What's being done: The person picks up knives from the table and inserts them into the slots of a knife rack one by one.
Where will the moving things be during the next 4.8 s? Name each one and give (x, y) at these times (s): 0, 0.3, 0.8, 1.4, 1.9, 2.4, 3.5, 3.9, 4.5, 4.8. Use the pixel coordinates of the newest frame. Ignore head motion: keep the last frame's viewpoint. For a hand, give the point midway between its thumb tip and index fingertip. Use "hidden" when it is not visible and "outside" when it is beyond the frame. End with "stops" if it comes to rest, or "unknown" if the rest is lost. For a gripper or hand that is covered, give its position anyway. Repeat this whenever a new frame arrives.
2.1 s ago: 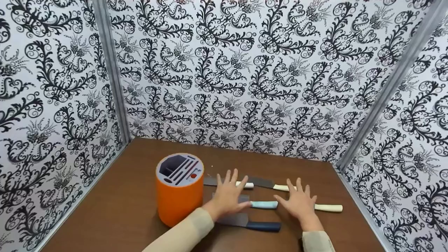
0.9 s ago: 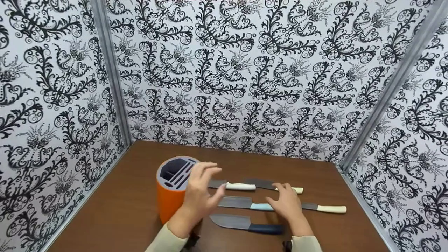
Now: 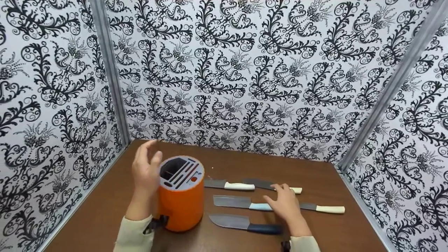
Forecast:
left hand: (158, 148) (156, 152) (169, 176) (172, 181) stops
right hand: (268, 193) (267, 193) (267, 193) (269, 193) (269, 197) (266, 205) (272, 209) (269, 229) (275, 234) (278, 233)

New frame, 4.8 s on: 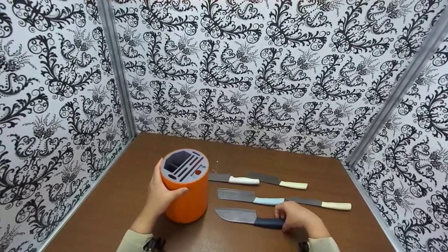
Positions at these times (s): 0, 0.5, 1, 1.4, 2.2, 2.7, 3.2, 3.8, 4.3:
navy-handled knife: (253, 218) (266, 213) (282, 204) (295, 200) (297, 198) (293, 198) (288, 201) (279, 207) (273, 208)
left hand: (177, 174) (177, 174) (177, 175) (176, 174) (177, 174) (175, 174) (172, 166) (198, 164) (239, 185)
right hand: (282, 228) (295, 211) (304, 192) (311, 183) (312, 179) (308, 179) (303, 182) (293, 189) (284, 192)

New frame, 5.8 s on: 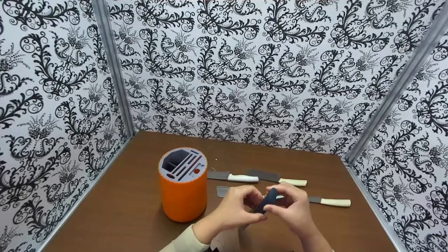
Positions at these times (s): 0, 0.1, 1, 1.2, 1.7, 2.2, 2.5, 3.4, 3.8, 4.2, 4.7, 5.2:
navy-handled knife: (261, 207) (261, 207) (260, 205) (260, 204) (247, 191) (205, 174) (188, 166) (157, 156) (158, 154) (158, 152) (164, 149) (167, 148)
left hand: (266, 211) (266, 211) (266, 209) (266, 208) (251, 196) (210, 174) (186, 166) (152, 156) (151, 152) (152, 149) (159, 145) (162, 143)
right hand: (266, 200) (266, 200) (266, 196) (266, 196) (270, 177) (232, 178) (221, 180) (200, 181) (196, 182) stops

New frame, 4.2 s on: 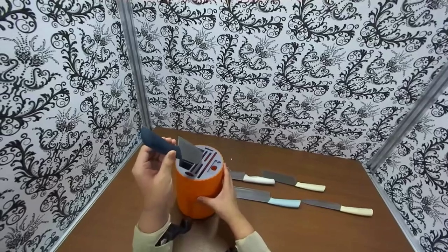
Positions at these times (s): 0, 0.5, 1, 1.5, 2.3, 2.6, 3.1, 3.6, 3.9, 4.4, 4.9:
navy-handled knife: (178, 150) (184, 148) (186, 146) (184, 144) (199, 136) (202, 135) (204, 141) (206, 141) (205, 141) (202, 148) (202, 148)
left hand: (173, 147) (180, 144) (182, 141) (180, 139) (203, 134) (206, 135) (207, 141) (210, 140) (207, 139) (187, 145) (186, 147)

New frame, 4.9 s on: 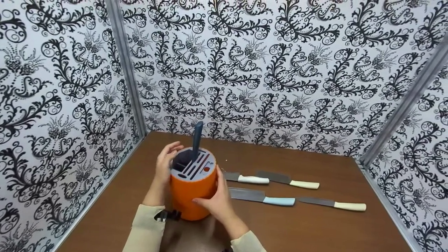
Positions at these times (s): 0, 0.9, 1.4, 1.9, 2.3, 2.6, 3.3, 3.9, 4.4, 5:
left hand: (179, 150) (184, 171) (186, 176) stops
right hand: (206, 182) (207, 183) (207, 182) (207, 181) (209, 180) (217, 179) (267, 173) (294, 178) (282, 182) (276, 193)

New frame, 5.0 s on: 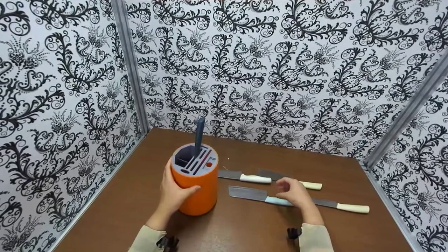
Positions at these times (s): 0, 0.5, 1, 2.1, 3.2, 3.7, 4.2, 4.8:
light-blue-handled knife: (263, 196) (263, 196) (264, 197) (265, 196) (305, 194) (297, 185) (297, 183) (296, 176)
right hand: (278, 193) (284, 200) (284, 202) (285, 204) (312, 178) (316, 169) (324, 165) (330, 165)

